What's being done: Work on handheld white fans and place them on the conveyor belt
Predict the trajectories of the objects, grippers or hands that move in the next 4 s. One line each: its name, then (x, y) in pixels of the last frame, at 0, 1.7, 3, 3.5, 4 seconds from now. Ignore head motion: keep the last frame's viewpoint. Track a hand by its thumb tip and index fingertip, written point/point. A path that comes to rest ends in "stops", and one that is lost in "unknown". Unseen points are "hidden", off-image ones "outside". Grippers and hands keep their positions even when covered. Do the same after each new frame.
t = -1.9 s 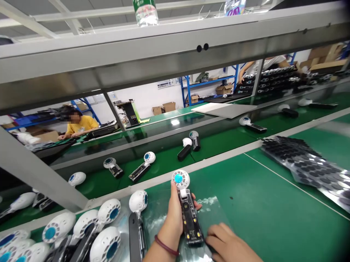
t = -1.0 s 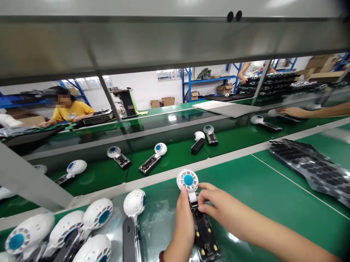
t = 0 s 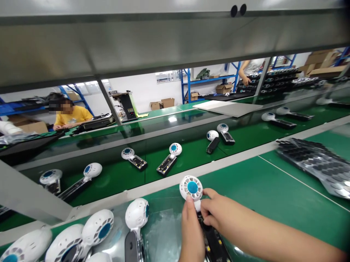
white handheld fan with blue center: (201, 218) (209, 177) (203, 134) stops
white handheld fan with blue center: hidden hidden (230, 174) (218, 215) (218, 213)
left hand: (190, 193)/(199, 194) (221, 177)/(194, 171) (214, 146)/(224, 159) (204, 182)/(216, 193) (207, 182)/(213, 189)
right hand: (213, 218)/(207, 227) (233, 168)/(225, 158) unknown

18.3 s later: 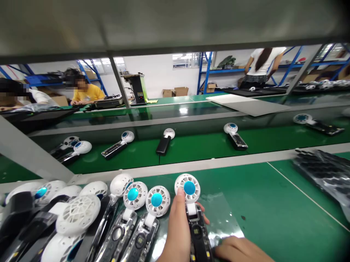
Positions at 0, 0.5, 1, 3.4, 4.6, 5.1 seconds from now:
white handheld fan with blue center: (194, 217) (192, 218) (192, 215) (199, 173) (209, 134) (209, 134)
left hand: (180, 185)/(198, 199) (175, 183)/(200, 207) (180, 185)/(195, 195) (197, 174)/(182, 164) (178, 177)/(187, 177) unknown

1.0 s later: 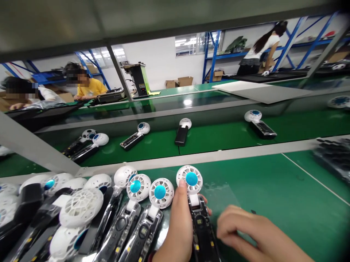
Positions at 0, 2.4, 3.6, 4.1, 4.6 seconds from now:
white handheld fan with blue center: (196, 211) (205, 166) (217, 123) stops
white handheld fan with blue center: hidden hidden (192, 198) (197, 202) (202, 207)
left hand: (184, 178)/(200, 188) (203, 166)/(186, 156) (181, 170)/(191, 170) unknown
right hand: (219, 239)/(223, 255) (237, 156)/(228, 150) unknown

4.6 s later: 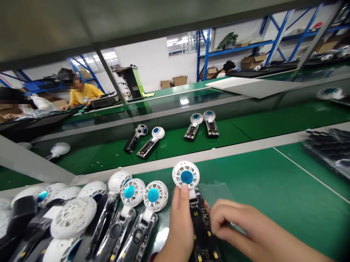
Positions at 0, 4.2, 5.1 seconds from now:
white handheld fan with blue center: (194, 207) (236, 123) (236, 123)
white handheld fan with blue center: hidden (225, 211) (219, 204)
left hand: (183, 180)/(195, 185) (213, 196)/(216, 193) (213, 199)/(213, 194)

